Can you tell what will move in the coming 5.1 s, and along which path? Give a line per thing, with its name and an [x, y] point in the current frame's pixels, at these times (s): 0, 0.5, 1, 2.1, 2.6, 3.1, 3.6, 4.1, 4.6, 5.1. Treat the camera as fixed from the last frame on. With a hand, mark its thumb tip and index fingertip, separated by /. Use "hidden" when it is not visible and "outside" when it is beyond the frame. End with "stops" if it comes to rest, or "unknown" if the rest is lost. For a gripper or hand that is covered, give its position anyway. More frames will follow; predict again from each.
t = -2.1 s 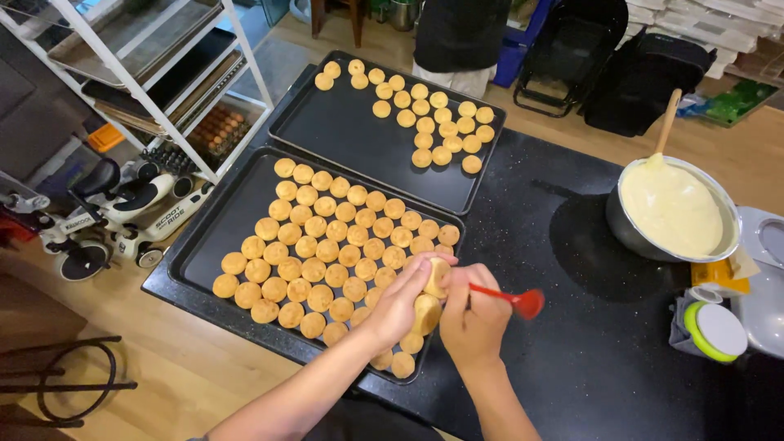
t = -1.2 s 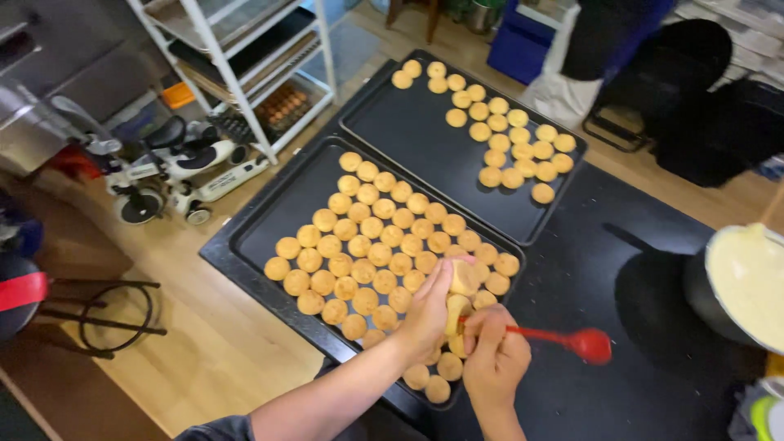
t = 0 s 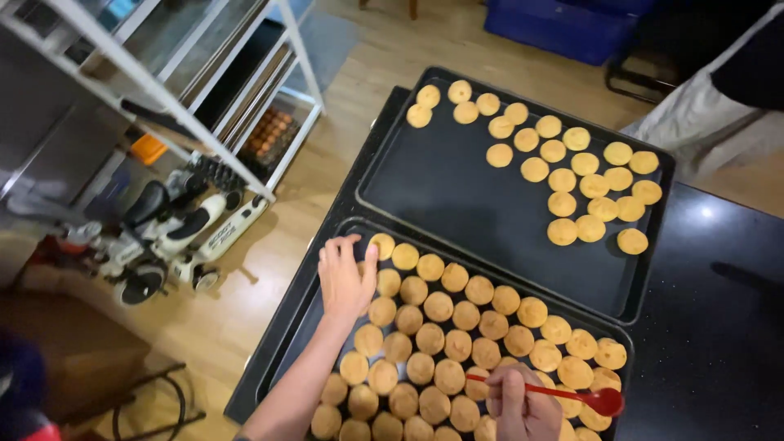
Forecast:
red long-handled spoon: [551, 391] [597, 400] [645, 409] outside outside outside outside outside outside outside
small round golden cake: [428, 96] [455, 139] [487, 191] outside outside outside outside [457, 425] [388, 374] [340, 339]
small round golden cake: [418, 115] [447, 161] [480, 215] outside outside outside outside outside [380, 411] [330, 368]
small round golden cake: [562, 230] [562, 230] [562, 230] [562, 230] [562, 230] [562, 230] [562, 230] [562, 230] [562, 230] [588, 289]
left hand: [374, 247]/[361, 235] [442, 124]/[438, 90] [480, 176]/[486, 175] outside outside outside outside [395, 373]/[410, 353] [359, 327]/[333, 314] [587, 261]/[595, 221]

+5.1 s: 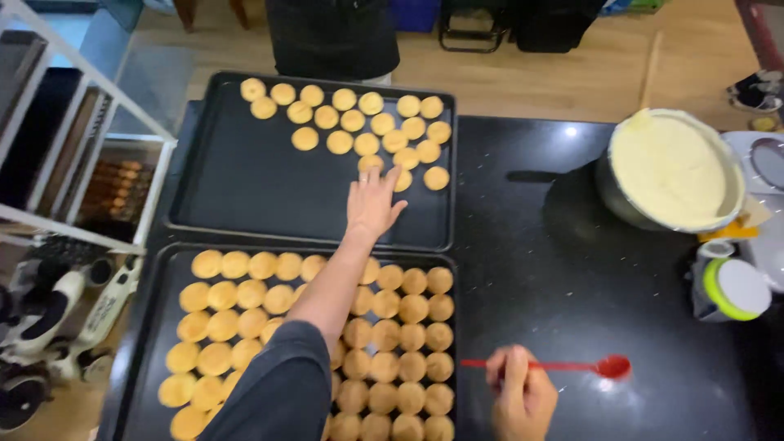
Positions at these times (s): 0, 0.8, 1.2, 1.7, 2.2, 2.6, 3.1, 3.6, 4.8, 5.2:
red long-handled spoon: [549, 365] [563, 337] outside outside outside outside [347, 434] [562, 345] [553, 352] outside
small round golden cake: [401, 179] [418, 293] [326, 374] [302, 374] [267, 395] [245, 385] hidden hidden hidden hidden
small round golden cake: [383, 234] [414, 342] [332, 423] [313, 419] [282, 440] [264, 431] hidden hidden hidden hidden
small round golden cake: [428, 151] [428, 151] [428, 151] [428, 151] [428, 151] [428, 151] [428, 151] [428, 151] [395, 302] [338, 387]
small round golden cake: [405, 158] [405, 158] [405, 158] [405, 158] [405, 158] [405, 158] [405, 158] [405, 158] [389, 347] outside
left hand: [403, 203]/[395, 167] [392, 271]/[433, 272] [291, 366]/[349, 345] [273, 361]/[314, 346] [230, 390]/[285, 370] [209, 393]/[239, 364] [183, 397]/[159, 390] [407, 216]/[401, 178] [370, 275]/[414, 275] [320, 367]/[369, 343]
right hand: [521, 350]/[488, 372] [487, 312]/[456, 321] [342, 411]/[342, 409] outside outside outside [310, 435]/outside [530, 328]/[499, 347] [490, 330]/[453, 337] [361, 403]/[358, 408]

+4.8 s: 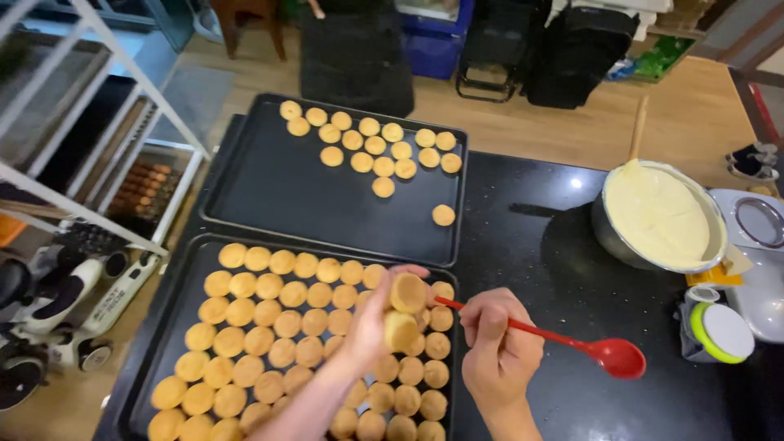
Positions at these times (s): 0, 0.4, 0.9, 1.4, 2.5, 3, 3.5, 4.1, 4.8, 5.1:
red long-handled spoon: [541, 333] [421, 399] outside outside [366, 404] [384, 401] [458, 368] [611, 397] [559, 329] [447, 372]
small round golden cake: [408, 293] [358, 348] [321, 344] [307, 353] hidden hidden [160, 369] stops
small round golden cake: [399, 331] [350, 399] [318, 395] [303, 412] hidden hidden [135, 420] stops
small round golden cake: [443, 216] [443, 216] [443, 216] [443, 216] [443, 216] [443, 216] [443, 216] [443, 216] [414, 286] [373, 336]
small round golden cake: [383, 186] [383, 186] [383, 186] [383, 186] [383, 186] [383, 186] [383, 186] [390, 230] [405, 325] [353, 404]
left hand: [387, 269]/[425, 276] [344, 330]/[384, 322] [304, 324]/[342, 323] [274, 345]/[320, 329] [213, 349]/[244, 329] [160, 371]/[158, 351] [264, 318]/[247, 302] [444, 233]/[437, 200] [397, 266]/[425, 266] [349, 320]/[386, 315]
right hand: [490, 309]/[458, 321] [378, 359]/[372, 370] outside outside [332, 396]/[311, 414] [350, 399]/[337, 427] [429, 356]/[407, 387] [594, 374]/[559, 387] [515, 305]/[477, 323] [397, 353]/[384, 369]

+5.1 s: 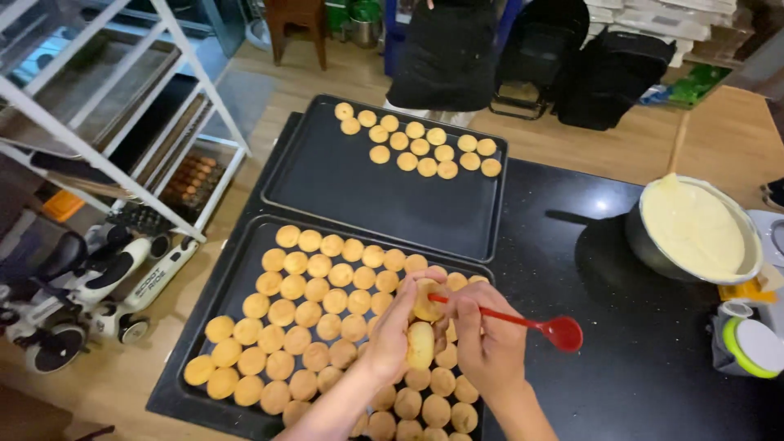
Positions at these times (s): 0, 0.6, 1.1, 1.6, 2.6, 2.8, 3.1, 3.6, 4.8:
red long-handled spoon: [508, 318] [437, 354] [454, 370] [421, 391] [430, 366] [413, 379] [422, 347] [394, 328] [502, 295]
small round golden cake: [429, 299] [375, 330] [350, 335] [344, 344] [360, 331] [357, 313] [353, 314] hidden hidden
small round golden cake: [420, 344] [357, 397] [327, 383] [317, 390] [354, 372] [355, 352] [350, 349] hidden hidden
left hand: [411, 281]/[441, 282] [365, 322]/[403, 319] [342, 313]/[365, 316] [333, 322]/[362, 324] [341, 307]/[372, 312] [339, 304]/[366, 300] [331, 301]/[363, 301] [273, 273]/[280, 268] [370, 152]/[365, 125]
right hand: [466, 299]/[449, 317] [395, 332]/[396, 353] [409, 352]/[384, 371] [375, 377]/[353, 407] [385, 360]/[366, 379] [378, 356]/[372, 369] [375, 339]/[361, 357] [365, 319]/[351, 351] [480, 276]/[454, 299]

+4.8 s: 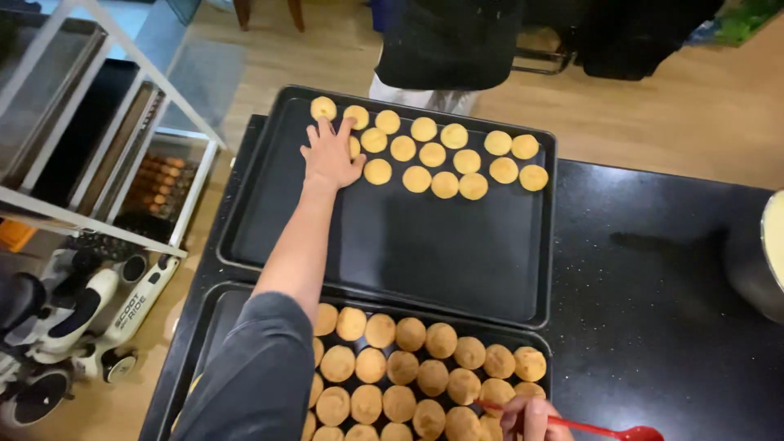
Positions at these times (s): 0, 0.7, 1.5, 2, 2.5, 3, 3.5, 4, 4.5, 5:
red long-handled spoon: [578, 425] [556, 409] outside outside outside outside outside [565, 419] [589, 408] outside
small round golden cake: [352, 147] [382, 314] outside outside outside [301, 435] [251, 367] [220, 325] stops
small round golden cake: hidden [374, 345] outside outside outside outside [247, 407] [206, 356] stops
small round golden cake: [416, 179] [416, 179] [416, 179] [416, 179] [416, 179] [416, 179] [416, 179] [416, 179] [426, 270] outside
small round golden cake: [377, 172] [377, 172] [377, 172] [377, 172] [377, 172] [377, 172] [377, 172] [397, 237] [421, 313] outside
left hand: [361, 161]/[351, 124] [362, 275]/[394, 273] outside outside outside [277, 398]/[324, 386] [241, 316]/[229, 299] [426, 206]/[421, 164] [408, 246]/[440, 252] [375, 429]/[438, 429]
right hand: [541, 393]/[500, 414] [514, 386]/[471, 404] outside outside outside outside [424, 440]/outside [528, 381]/[485, 397] [552, 376]/[504, 402] outside

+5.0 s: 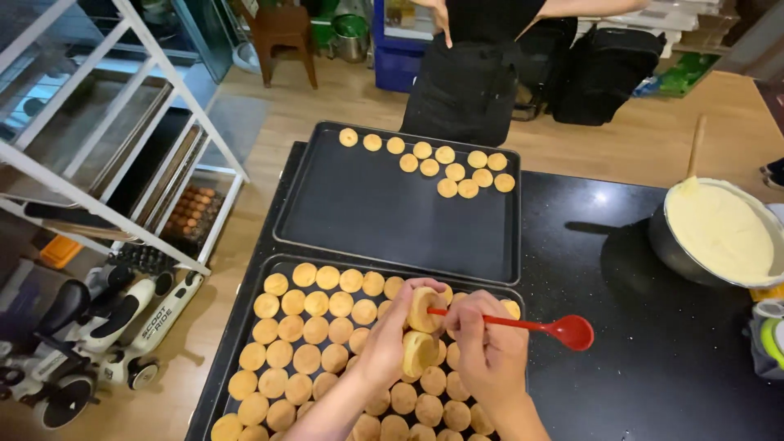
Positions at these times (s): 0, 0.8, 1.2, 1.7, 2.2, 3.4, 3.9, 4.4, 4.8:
red long-handled spoon: [514, 322] [527, 346] [585, 420] [486, 380] [468, 346] [522, 379] [536, 253] [528, 355] outside
small round golden cake: [425, 309] [427, 330] [412, 319] [422, 334] [402, 325] hidden hidden hidden hidden
small round golden cake: [418, 353] [422, 383] [407, 371] [416, 386] [402, 365] hidden hidden hidden hidden
small round golden cake: [372, 142] [372, 142] [372, 142] [372, 142] [372, 142] [376, 141] [437, 231] [433, 334] [440, 400]
small round golden cake: [348, 137] [348, 137] [348, 137] [348, 137] [348, 137] hidden [431, 255] [427, 380] outside
left hand: [407, 284]/[443, 292] [417, 316]/[447, 319] [395, 301]/[423, 308] [397, 315]/[432, 323] [381, 308]/[407, 314] [385, 155]/[377, 139] [422, 220]/[442, 218] [412, 314]/[455, 314] [419, 371]/[469, 362]
right hand: [473, 306]/[452, 331] [473, 326]/[449, 353] [472, 404]/[470, 392] [440, 367]/[424, 397] [432, 345]/[414, 372] [480, 356]/[481, 367] [513, 244]/[488, 259] [481, 339]/[456, 357] [515, 439]/outside

